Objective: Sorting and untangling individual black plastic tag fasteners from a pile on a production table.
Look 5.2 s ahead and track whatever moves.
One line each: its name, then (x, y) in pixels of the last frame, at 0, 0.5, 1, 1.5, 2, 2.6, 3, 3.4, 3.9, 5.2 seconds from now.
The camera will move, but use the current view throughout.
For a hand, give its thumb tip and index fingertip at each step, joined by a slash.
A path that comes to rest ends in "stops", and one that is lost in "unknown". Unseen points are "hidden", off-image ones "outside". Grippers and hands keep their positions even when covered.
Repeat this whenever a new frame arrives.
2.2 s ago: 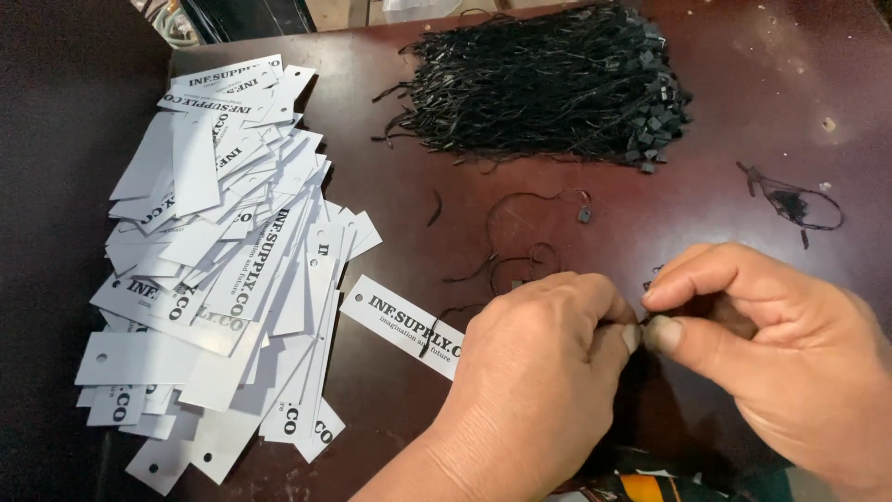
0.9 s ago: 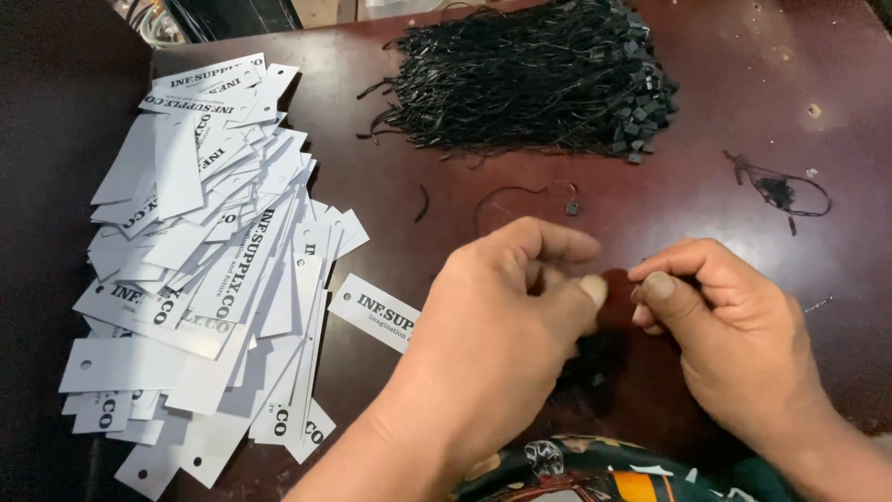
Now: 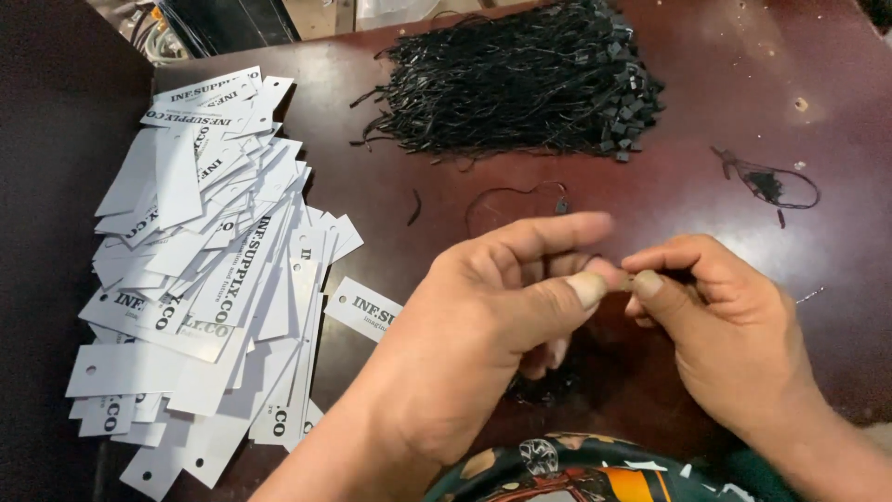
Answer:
tangled clump of black tag fasteners: (546, 382) (546, 382) (546, 382) (546, 382) (546, 382) (546, 382) (546, 382) (546, 382) (534, 317) (544, 303)
black string tag fastener: (623, 278) (623, 268) (640, 297) (609, 259) (579, 294) (553, 164) (537, 74) (531, 81) hidden hidden
left hand: (593, 282)/(613, 231) (571, 283)/(580, 219) (658, 366)/(598, 391) (547, 245)/(597, 273) (514, 270)/(451, 166) (419, 192)/(420, 219) (402, 97)/(382, 125) (418, 100)/(405, 125) (542, 342)/(516, 321) (536, 282)/(517, 277)
right hand: (640, 278)/(630, 268) (654, 258)/(638, 262) (649, 258)/(632, 245) (651, 257)/(634, 256) (627, 295)/(625, 284) (706, 127)/(720, 109) (679, 29)/(678, 34) (640, 42)/(645, 38) (599, 299)/(584, 289) (574, 318)/(576, 291)

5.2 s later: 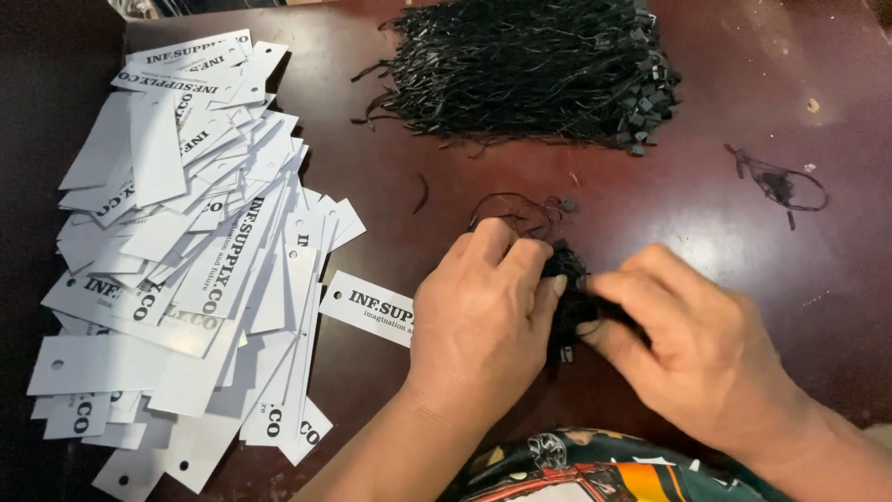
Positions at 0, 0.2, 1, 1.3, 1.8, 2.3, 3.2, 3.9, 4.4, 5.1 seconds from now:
tangled clump of black tag fasteners: (566, 303) (567, 295) (576, 292) (575, 289) (584, 304) (570, 288) hidden (608, 312) stops
black string tag fastener: hidden (596, 301) (633, 269) (645, 259) (652, 257) (668, 262) (647, 262) (716, 208) (677, 209) (630, 227)
left hand: (553, 279)/(534, 273) (552, 280)/(534, 273) (539, 276)/(540, 261) (540, 260)/(537, 219) (599, 289)/(604, 292) (602, 296)/(589, 250) (609, 283)/(608, 304) (637, 255)/(637, 291) (617, 257)/(622, 298) (615, 233)/(631, 274)
right hand: (590, 318)/(594, 289) (599, 301)/(609, 303) (670, 265)/(658, 263) (700, 249)/(680, 233) (728, 222)/(720, 216) (711, 263)/(708, 236) (690, 239)/(679, 222) (820, 142)/(840, 132) (752, 160)/(786, 142) (638, 244)/(633, 229)

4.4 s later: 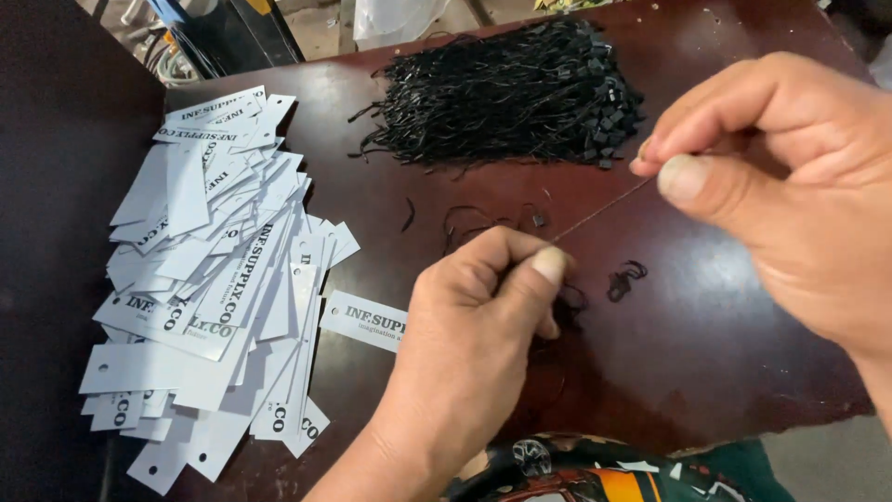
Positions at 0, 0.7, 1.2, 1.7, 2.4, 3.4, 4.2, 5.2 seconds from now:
black string tag fastener: (599, 211) (567, 229) (540, 209) (576, 230) (617, 233) (600, 262) (580, 218) (524, 198)
left hand: (556, 255)/(562, 290) (555, 235)/(568, 269) (534, 212)/(556, 235) (567, 239)/(590, 252) (534, 272)/(546, 290) (539, 291)/(539, 293) (503, 237)/(538, 262) (388, 200)/(376, 264)
right hand: (655, 166)/(679, 149) (615, 250)/(609, 237) (653, 343)/(650, 327) unknown

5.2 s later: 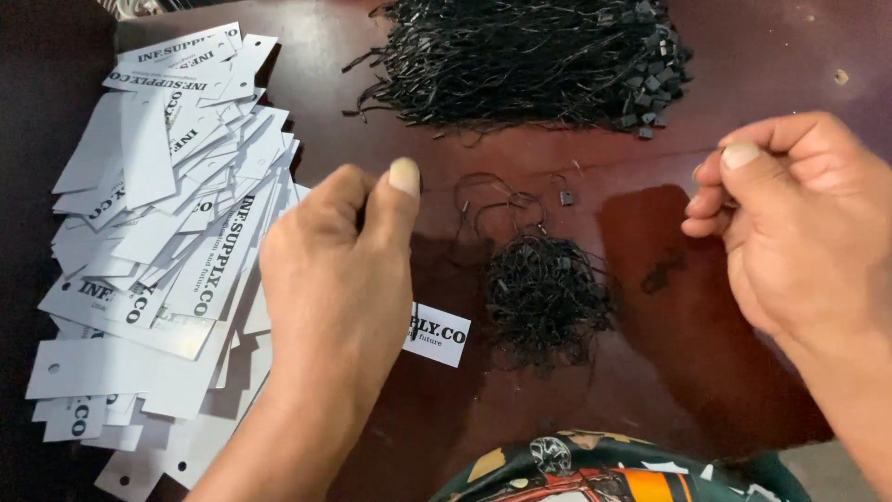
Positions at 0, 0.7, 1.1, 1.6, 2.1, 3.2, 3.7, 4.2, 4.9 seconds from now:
black string tag fastener: (560, 170) (547, 24) (552, 35) (545, 44) hidden hidden hidden hidden hidden
black string tag fastener: hidden hidden hidden hidden hidden hidden (690, 204) (678, 178) (647, 184)
left hand: (398, 168)/(384, 248) (395, 47)/(393, 68) (400, 59)/(405, 80) (404, 69)/(411, 89) (389, 73)/(406, 72) (540, 264)/(536, 250) (685, 249)/(681, 241) (559, 225)/(557, 264) (570, 198)/(594, 231)
right hand: (733, 150)/(734, 144) outside/(738, 6) outside (689, 9)/(687, 4) (724, 17)/outside (667, 277)/(671, 287) (717, 173)/(703, 145) (807, 133)/(787, 116) (714, 191)/(702, 176)

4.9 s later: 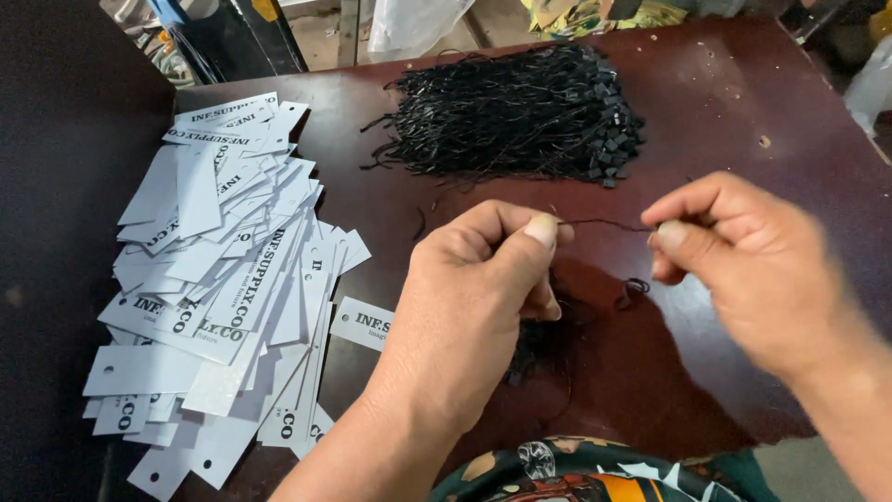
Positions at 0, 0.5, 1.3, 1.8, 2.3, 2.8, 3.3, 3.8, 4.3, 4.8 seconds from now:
black string tag fastener: (602, 222) (571, 244) (572, 239) (560, 266) (561, 268) (561, 261) (563, 263) (563, 266) (561, 266) (562, 228)
left hand: (539, 230)/(557, 254) (501, 221)/(502, 260) (448, 243)/(452, 272) (453, 274)/(446, 293) (453, 281)/(450, 294) (462, 269)/(457, 286) (465, 270)/(460, 290) (465, 272)/(462, 289) (457, 273)/(465, 279) (433, 239)/(427, 247)
right hand: (660, 229)/(651, 217) (656, 242)/(643, 240) (685, 232)/(681, 229) (658, 249)/(648, 249) (669, 252)/(660, 250) (671, 246)/(666, 241) (671, 249)/(665, 244) (672, 251)/(672, 245) (665, 255)/(660, 250) (700, 222)/(696, 218)

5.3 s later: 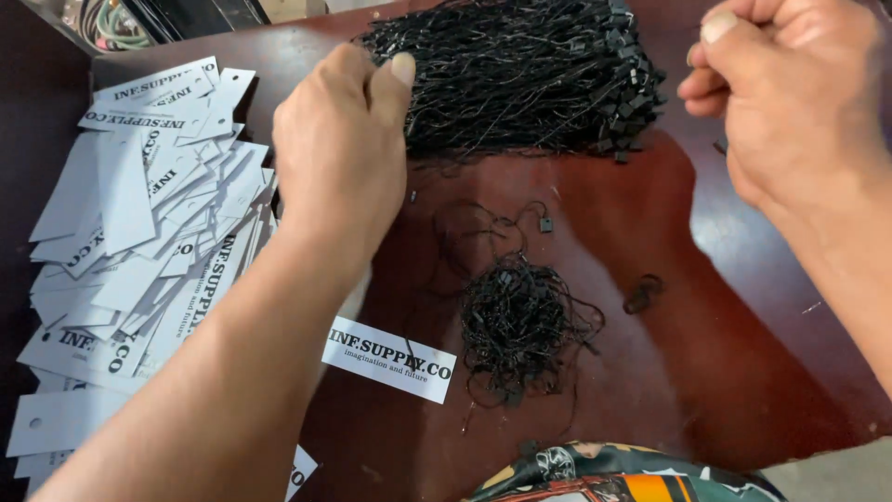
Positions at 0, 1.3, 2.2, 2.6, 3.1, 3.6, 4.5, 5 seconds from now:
tangled clump of black tag fasteners: (520, 323) (520, 323) (543, 319) (544, 305) (555, 291) (557, 285) (518, 251) hidden
black string tag fastener: (557, 59) (539, 42) hidden hidden hidden hidden hidden hidden
black string tag fastener: hidden hidden hidden hidden (606, 274) (595, 299) (658, 264) (640, 221)
left hand: (395, 57)/(366, 115) (406, 56)/(400, 88) (524, 299)/(516, 276) (517, 276)/(514, 260) (526, 292)/(525, 249) (528, 273)/(532, 281) (624, 308)/(623, 263) (609, 258)/(614, 285)
right hand: (718, 18)/(708, 32) (671, 22)/(673, 15) (619, 302)/(601, 287) (556, 360)/(563, 320) (613, 284)/(608, 278) (620, 299)/(621, 291) (716, 216)/(709, 219) (691, 207)/(682, 174)

